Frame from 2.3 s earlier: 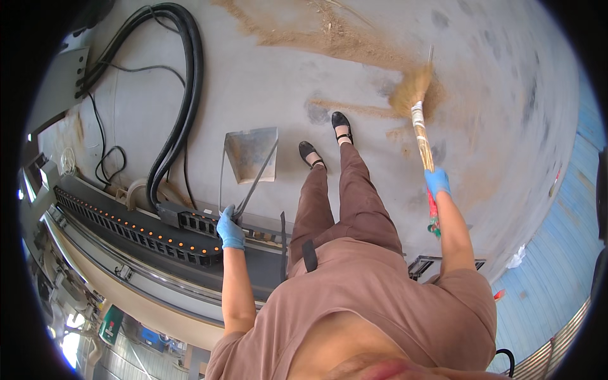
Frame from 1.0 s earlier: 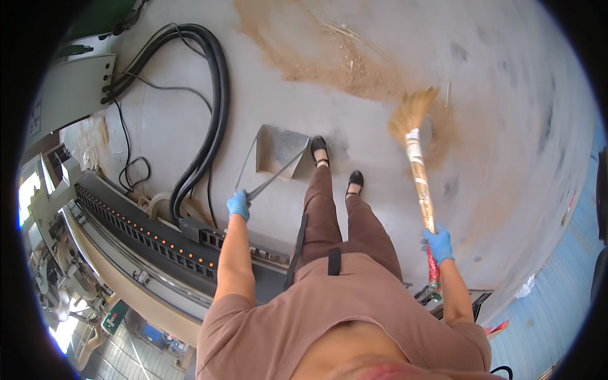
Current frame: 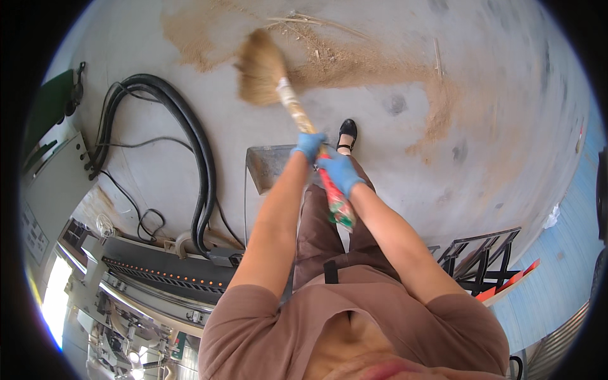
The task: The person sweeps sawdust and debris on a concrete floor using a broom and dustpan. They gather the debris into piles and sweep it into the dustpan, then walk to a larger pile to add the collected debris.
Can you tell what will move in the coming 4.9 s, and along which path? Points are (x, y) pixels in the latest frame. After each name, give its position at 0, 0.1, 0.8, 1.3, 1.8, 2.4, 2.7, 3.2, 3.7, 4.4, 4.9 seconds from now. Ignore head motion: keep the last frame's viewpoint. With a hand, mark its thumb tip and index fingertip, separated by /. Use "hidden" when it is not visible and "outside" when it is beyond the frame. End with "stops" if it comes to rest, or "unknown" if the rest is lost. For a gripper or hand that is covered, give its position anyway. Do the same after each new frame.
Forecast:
straw broom with taped handle: (297, 114) (338, 109) (369, 132) (427, 136) (181, 74) (225, 50) (339, 45) (281, 8) (123, 36) outside outside
left hand: (325, 135)/(322, 137) (360, 143)/(354, 140) (392, 180)/(379, 171) (428, 179)/(417, 163) (218, 86)/(219, 86) (256, 74)/(242, 70) (356, 88)/(342, 72) (309, 49)/(280, 39) (143, 39)/(146, 44) (301, 30)/(306, 23) outside
right hand: (319, 162)/(316, 155) (354, 169)/(352, 161) (392, 216)/(392, 197) (414, 210)/(416, 192) (207, 118)/(209, 116) (229, 86)/(234, 81) (325, 84)/(328, 83) (272, 82)/(287, 78) (119, 46)/(125, 46) (236, 6)/(255, 9) (146, 9)/(168, 3)

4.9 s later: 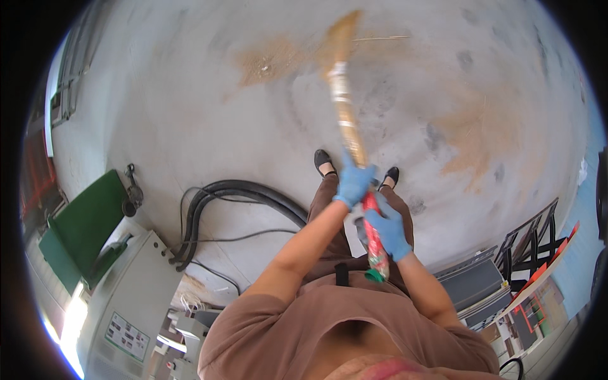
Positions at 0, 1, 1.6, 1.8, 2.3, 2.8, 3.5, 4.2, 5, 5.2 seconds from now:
straw broom with taped handle: (347, 123) (448, 91) (460, 51) outside (456, 18) (502, 27) outside (515, 14) hidden hidden
left hand: (372, 166)/(346, 149) (453, 132)/(439, 114) (467, 99)/(452, 79) (403, 33)/(396, 31) (465, 57)/(453, 48) (512, 56)/(494, 42) outside (522, 30)/(505, 23) outside outside
right hand: (368, 211)/(367, 193) (459, 130)/(455, 126) (477, 112)/(468, 106) (432, 40)/(416, 35) (482, 49)/(475, 47) (520, 54)/(511, 56) outside (527, 13)/(522, 19) unknown

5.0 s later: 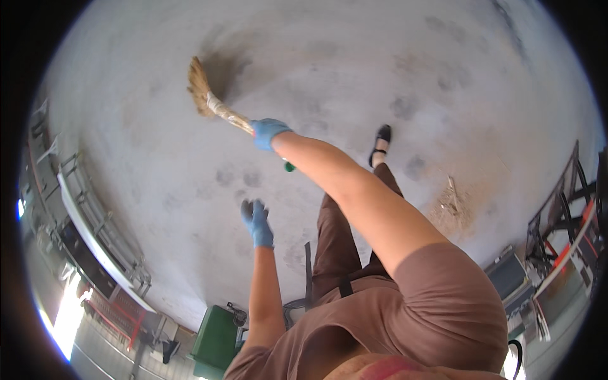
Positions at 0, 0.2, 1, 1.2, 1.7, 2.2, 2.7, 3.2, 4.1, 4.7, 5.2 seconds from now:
straw broom with taped handle: (231, 117) (278, 93) (498, 170) (510, 170) (463, 16) (517, 104) (549, 140) (535, 43) (564, 126) (561, 117) (571, 149)
left hand: (258, 201)/(247, 199) (280, 217)/(271, 217) (371, 131)/(355, 124) (385, 113)/(368, 107) (374, 38)/(360, 37) (430, 14)/(416, 12) (494, 25)/(482, 19) (503, 4)/(494, 0) (535, 27)/(529, 22) (565, 60)/(560, 54) (559, 51)/(553, 45)
right hand: (264, 137)/(263, 130) (322, 118)/(321, 118) (490, 208)/(494, 204) (498, 214)/(499, 209) (480, 62)/(475, 60) (521, 144)/(518, 145) (550, 174)/(546, 174) (539, 69)/(535, 67) (570, 143)/(565, 148) (563, 134)/(559, 136) (579, 159)/(574, 164)

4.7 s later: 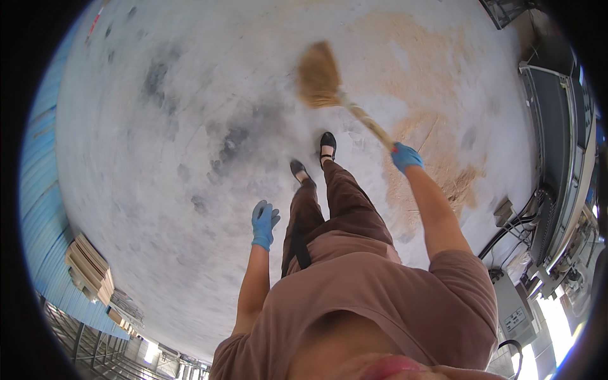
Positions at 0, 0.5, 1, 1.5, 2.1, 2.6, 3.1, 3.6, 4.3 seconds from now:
straw broom with taped handle: (360, 114) (418, 122) (217, 37) (330, 31) (438, 113) (294, 51) (337, 9) (443, 60) (479, 98)
left hand: (269, 207)/(265, 201) (246, 172)/(243, 171) (205, 128)/(206, 128) (202, 115)/(202, 116) (237, 94)/(236, 95) (233, 100)/(233, 103) (225, 118)/(223, 122) (286, 58)/(279, 61) (327, 5)/(318, 8)
right hand: (393, 151)/(395, 147) (433, 184)/(441, 174) (249, 56)/(251, 56) (361, 60)/(365, 60) (445, 152)/(448, 155) (348, 87)/(346, 81) (374, 31)/(373, 30) (450, 95)/(450, 98) (479, 136)/(477, 141)

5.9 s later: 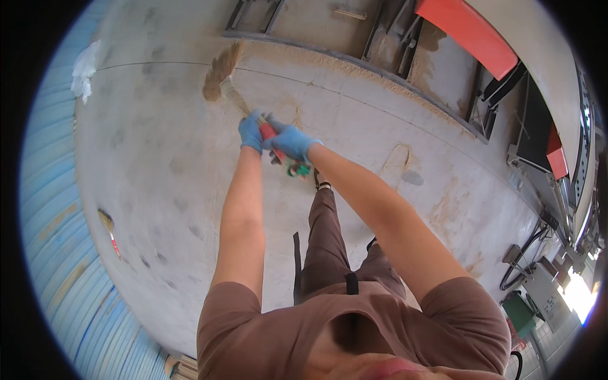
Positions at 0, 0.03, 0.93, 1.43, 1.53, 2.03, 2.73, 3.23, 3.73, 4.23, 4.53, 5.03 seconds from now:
straw broom with taped handle: (242, 106) (243, 101) (376, 143) (337, 125) (323, 113) (412, 128) (456, 180) (474, 221) (476, 178) (428, 164) (422, 181) (400, 148)
left hand: (261, 114)/(264, 115) (257, 106)/(260, 108) (375, 172)/(369, 163) (346, 161)/(334, 149) (331, 137)/(318, 131) (408, 146)/(402, 143) (442, 201)/(438, 191) (458, 237)/(457, 223) (464, 185)/(461, 178) (411, 181)/(404, 176) (409, 217)/(402, 210) (395, 164)/(387, 163)
right hand: (269, 152)/(269, 133) (262, 140)/(262, 123) (359, 196)/(367, 186) (352, 208)/(359, 188) (349, 179)/(348, 160) (423, 174)/(419, 165) (447, 219)/(445, 211) (461, 249)/(459, 245) (466, 190)/(462, 187) (425, 212)/(422, 202) (424, 253)/(419, 239) (419, 197)/(416, 180)

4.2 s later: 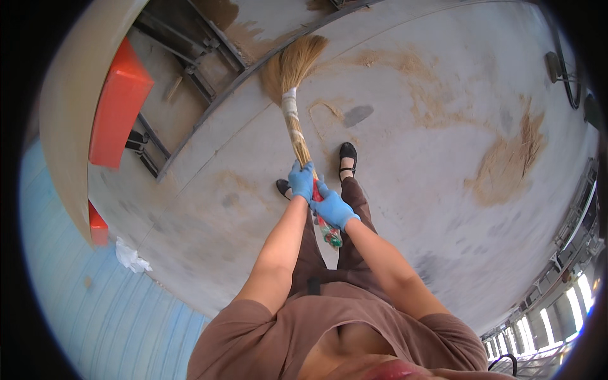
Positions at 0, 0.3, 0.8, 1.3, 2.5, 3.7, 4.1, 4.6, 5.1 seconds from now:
straw broom with taped handle: (297, 138) (289, 176) (250, 173) (290, 138) (280, 138) (240, 169) (304, 144) (363, 145) (397, 131)
left hand: (308, 162)/(304, 160) (317, 211)/(312, 205) (272, 174)/(273, 175) (311, 162)/(307, 160) (289, 161)/(287, 158) (253, 180)/(258, 180) (322, 167)/(320, 169) (369, 187)/(360, 172) (397, 159)/(388, 155)
right hand: (313, 204)/(319, 183) (320, 260)/(325, 235) (282, 207)/(281, 184) (310, 205)/(318, 184) (288, 209)/(298, 186) (258, 213)/(261, 200) (316, 209)/(325, 190) (354, 236)/(370, 214) (390, 191)/(398, 177)

